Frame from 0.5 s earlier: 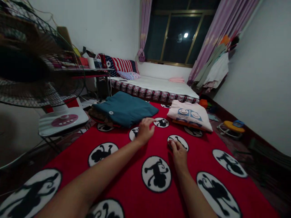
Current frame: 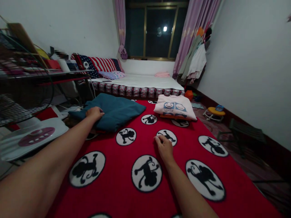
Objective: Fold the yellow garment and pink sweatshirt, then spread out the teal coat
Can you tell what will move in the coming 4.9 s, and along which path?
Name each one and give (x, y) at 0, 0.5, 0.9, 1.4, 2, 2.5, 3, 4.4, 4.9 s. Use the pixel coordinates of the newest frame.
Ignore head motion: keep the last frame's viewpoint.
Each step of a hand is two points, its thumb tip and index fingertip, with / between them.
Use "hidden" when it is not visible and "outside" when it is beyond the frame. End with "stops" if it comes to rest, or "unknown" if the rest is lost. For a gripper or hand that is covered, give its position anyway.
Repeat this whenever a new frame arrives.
teal coat: (114, 111) (118, 117) (127, 141) (133, 145) (139, 150) (141, 152) (142, 152) (139, 155) (137, 180)
left hand: (105, 113)/(102, 111) (103, 144)/(105, 145) (100, 140)/(96, 130) (138, 128)/(140, 118) (120, 122)/(119, 113) (141, 138)/(140, 130) (141, 138)/(140, 131) (139, 142)/(138, 138) (111, 185)/(105, 187)
right hand: (156, 137)/(154, 140) (167, 133)/(163, 133) (150, 143)/(155, 129) (153, 154)/(149, 155) (168, 137)/(166, 127) (154, 145)/(155, 133) (160, 137)/(167, 129) (154, 142)/(159, 129) (189, 190)/(188, 189)

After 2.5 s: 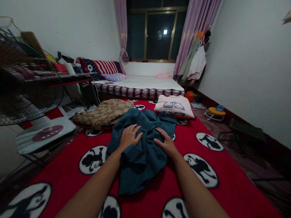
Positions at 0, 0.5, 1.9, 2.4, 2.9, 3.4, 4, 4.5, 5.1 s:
teal coat: (142, 145) (142, 146) (140, 148) (139, 166) (140, 174) (145, 158) (154, 163) (146, 182) (151, 166)
left hand: (142, 133)/(141, 127) (142, 133)/(141, 127) (140, 137)/(140, 134) (117, 168)/(111, 172) (137, 140)/(130, 129) (120, 113)/(118, 107) (126, 155)/(124, 142) (96, 177)/(94, 174) (131, 140)/(133, 126)
right hand: (154, 139)/(155, 128) (159, 132)/(166, 126) (154, 137)/(158, 126) (183, 174)/(183, 174) (151, 148)/(156, 131) (181, 112)/(182, 100) (168, 182)/(168, 163) (212, 181)/(203, 177) (170, 132)/(179, 125)

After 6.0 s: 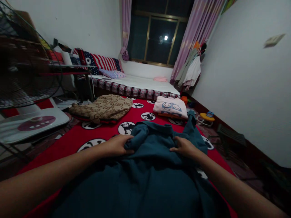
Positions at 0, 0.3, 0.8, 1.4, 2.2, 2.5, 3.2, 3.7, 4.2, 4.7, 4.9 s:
teal coat: (150, 170) (146, 166) (144, 155) (144, 155) (141, 149) (143, 153) (149, 140) (151, 140) (147, 132) (147, 134) (147, 135)
left hand: (134, 151)/(136, 140) (128, 123)/(127, 122) (143, 137)/(143, 128) (138, 136)/(137, 129) (105, 122)/(107, 125) (108, 165)/(115, 154) (114, 133)/(109, 137) (125, 147)/(128, 136) unknown
right hand: (172, 149)/(173, 139) (174, 131)/(172, 131) (154, 132)/(156, 122) (159, 137)/(159, 130) (161, 137)/(160, 131) (161, 137)/(160, 131) (169, 154)/(162, 141) (166, 149)/(170, 151) (178, 118)/(181, 112) (169, 171)/(147, 168) (167, 165)/(149, 168)

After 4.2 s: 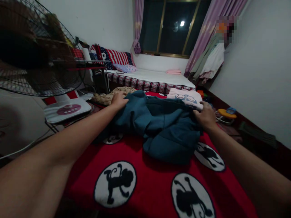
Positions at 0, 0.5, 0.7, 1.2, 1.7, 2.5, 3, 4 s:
teal coat: (159, 121) (161, 121) (161, 122) (156, 122) (153, 130) (156, 136) (149, 148) (151, 145)
right hand: (193, 109)/(197, 102) (181, 157)/(160, 151) (179, 151)/(161, 151) (164, 149)/(172, 159) (144, 202)/(148, 200) (189, 139)/(190, 130) (217, 160)/(207, 152) (201, 168)/(191, 160)

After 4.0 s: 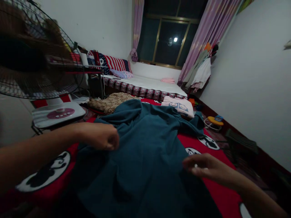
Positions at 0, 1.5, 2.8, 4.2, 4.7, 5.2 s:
teal coat: (145, 151) (141, 145) (145, 138) (141, 144) (139, 145) (138, 147)
brown patterned garment: (111, 102) (111, 102) (129, 95) (120, 95) stops
left hand: (121, 140)/(126, 135) (129, 111)/(129, 112) (123, 102)/(127, 98) (128, 112)/(131, 109) (118, 101)/(119, 102) (129, 106)/(133, 103)
right hand: (191, 173)/(183, 166) (177, 126)/(177, 126) (172, 130)/(172, 131) (171, 123)/(179, 119) (170, 119)/(178, 118) (170, 122)/(163, 116)

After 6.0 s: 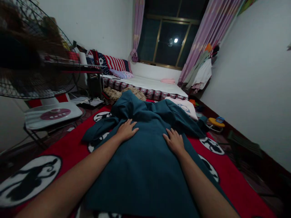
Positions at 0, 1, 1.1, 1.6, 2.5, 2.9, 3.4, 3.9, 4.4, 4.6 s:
teal coat: (148, 148) (147, 151) (147, 151) (147, 151) (153, 150) (154, 150) (152, 150) (146, 151) (150, 149) (148, 152)
left hand: (138, 129)/(136, 123) (137, 129)/(136, 123) (136, 128)/(136, 121) (122, 125)/(120, 121) (124, 138)/(133, 134) (127, 181)/(142, 155) (91, 164)/(103, 159) (84, 151)/(96, 146) (112, 148)/(118, 137) (107, 150)/(114, 140)
right hand: (164, 135)/(167, 129) (164, 135)/(166, 130) (165, 136)/(166, 130) (166, 136)/(166, 131) (165, 135)/(166, 131) (165, 136)/(166, 132) (166, 136)/(166, 132) (176, 141)/(175, 136) (190, 157)/(189, 147) (192, 160)/(188, 148)

